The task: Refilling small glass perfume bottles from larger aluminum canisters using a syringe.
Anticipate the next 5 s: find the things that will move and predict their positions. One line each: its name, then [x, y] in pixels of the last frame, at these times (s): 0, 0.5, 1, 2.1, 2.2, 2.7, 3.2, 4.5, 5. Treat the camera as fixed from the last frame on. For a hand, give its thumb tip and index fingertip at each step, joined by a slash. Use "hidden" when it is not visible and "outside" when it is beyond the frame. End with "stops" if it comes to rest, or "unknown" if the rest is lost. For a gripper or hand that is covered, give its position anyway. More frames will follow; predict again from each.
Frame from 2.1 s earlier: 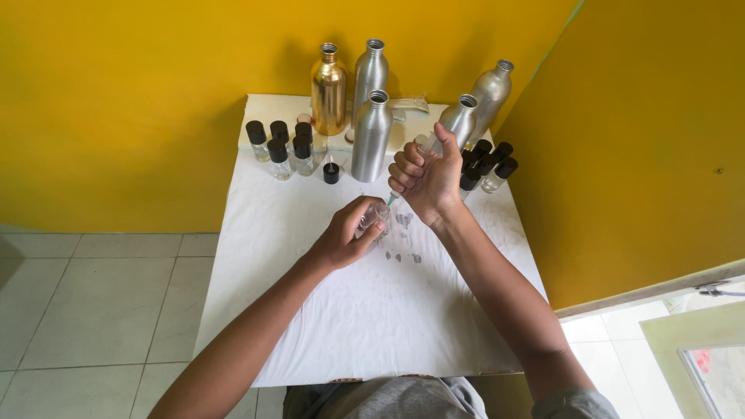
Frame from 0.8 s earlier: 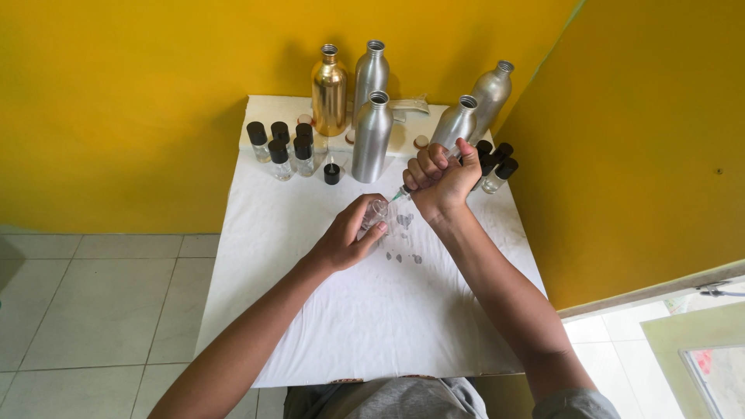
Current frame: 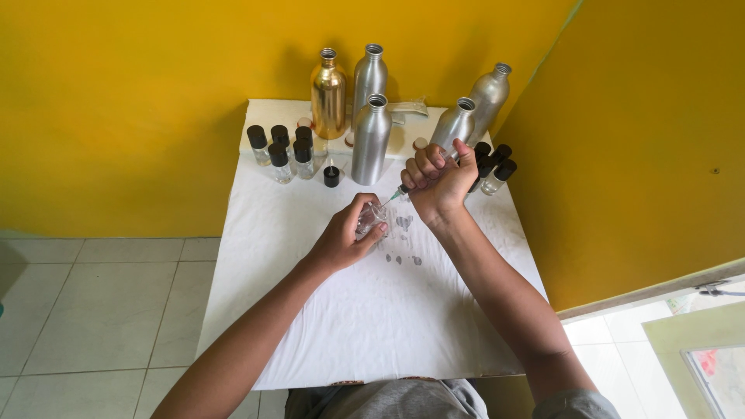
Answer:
small clear glass perfume bottle: [370, 220] [370, 218] [369, 214] [344, 200] [343, 199] [350, 201] stops
plastic syringe with needle: [430, 175] [429, 172] [442, 163] [538, 74] [525, 71] [474, 77] [473, 85] [475, 73] [489, 98]
left hand: [383, 225]/[380, 207] [378, 222]/[385, 211] [378, 219]/[374, 201] [343, 206]/[352, 186] [342, 206]/[351, 185] [344, 214]/[358, 192] [344, 215]/[358, 192] [351, 215]/[361, 193] [358, 208]/[361, 190]
right hand: [461, 140]/[448, 167] [461, 141]/[448, 167] [478, 131]/[461, 158] [569, 67]/[544, 73] [546, 61]/[526, 66] [490, 48]/[465, 55] [477, 57]/[460, 69] [482, 46]/[464, 58] [527, 88]/[497, 82]

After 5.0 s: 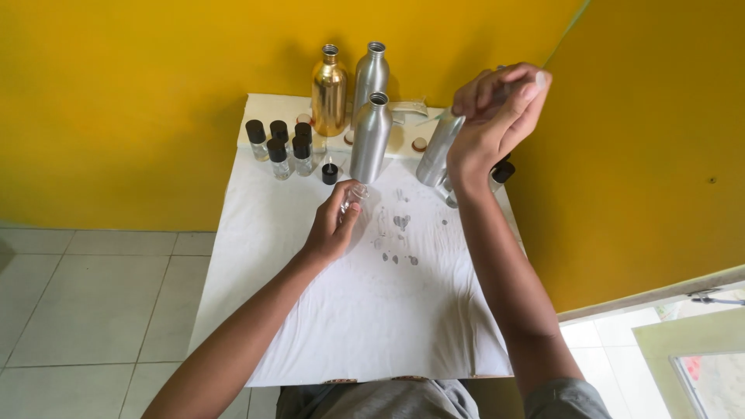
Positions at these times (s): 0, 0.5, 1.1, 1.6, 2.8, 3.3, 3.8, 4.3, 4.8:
small clear glass perfume bottle: [353, 201] [355, 205] [359, 208] [362, 211] [372, 217] stops
plastic syringe with needle: [495, 97] [434, 140] [434, 144] [415, 148] [428, 167] stops
left hand: [357, 203]/[361, 186] [362, 209]/[368, 194] [366, 209]/[372, 193] [371, 211]/[376, 194] [383, 223]/[387, 205] [381, 218]/[386, 203] [381, 213]/[387, 198] [387, 224]/[381, 201] [385, 221]/[384, 204]
right hand: [533, 88]/[503, 81] [469, 115]/[448, 115] [469, 120]/[448, 120] [445, 114]/[414, 123] [462, 130]/[448, 162] stops

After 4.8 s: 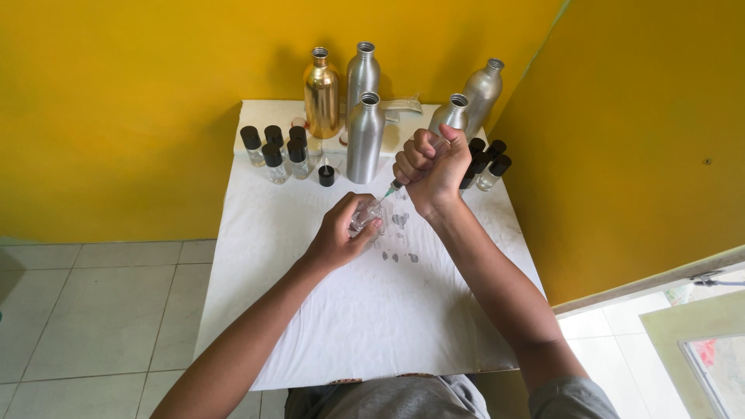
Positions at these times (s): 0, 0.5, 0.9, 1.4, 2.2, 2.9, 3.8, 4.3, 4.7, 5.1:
small clear glass perfume bottle: [365, 216] [358, 210] [344, 198] [343, 201] [343, 203] [345, 206] stops
plastic syringe with needle: [420, 163] [454, 137] [527, 105] [532, 66] [477, 65] [463, 75] [462, 69] [464, 70] [468, 72] [473, 71]
left hand: [379, 222]/[378, 204] [373, 216]/[370, 203] [341, 196]/[354, 184] [343, 205]/[353, 190] [342, 204]/[353, 192] [330, 193]/[348, 190] [332, 193]/[348, 189] [344, 199]/[349, 190] stops
right hand: [447, 125]/[439, 156] [496, 103]/[474, 134] [585, 101]/[543, 103] [559, 55]/[538, 55] [486, 46]/[476, 37] [466, 48]/[445, 58] [466, 43]/[450, 53] [468, 46]/[456, 61] [474, 44]/[459, 48] [480, 45]/[467, 38]

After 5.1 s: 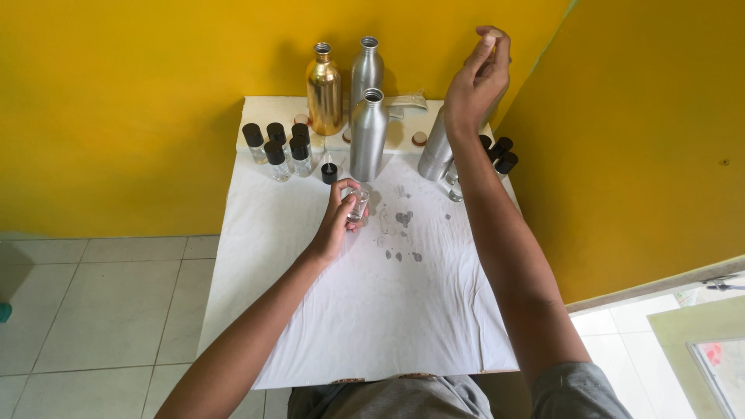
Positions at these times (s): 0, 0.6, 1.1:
right hand: [489, 38]/[475, 32] [498, 32]/[485, 20] [506, 39]/[486, 30]

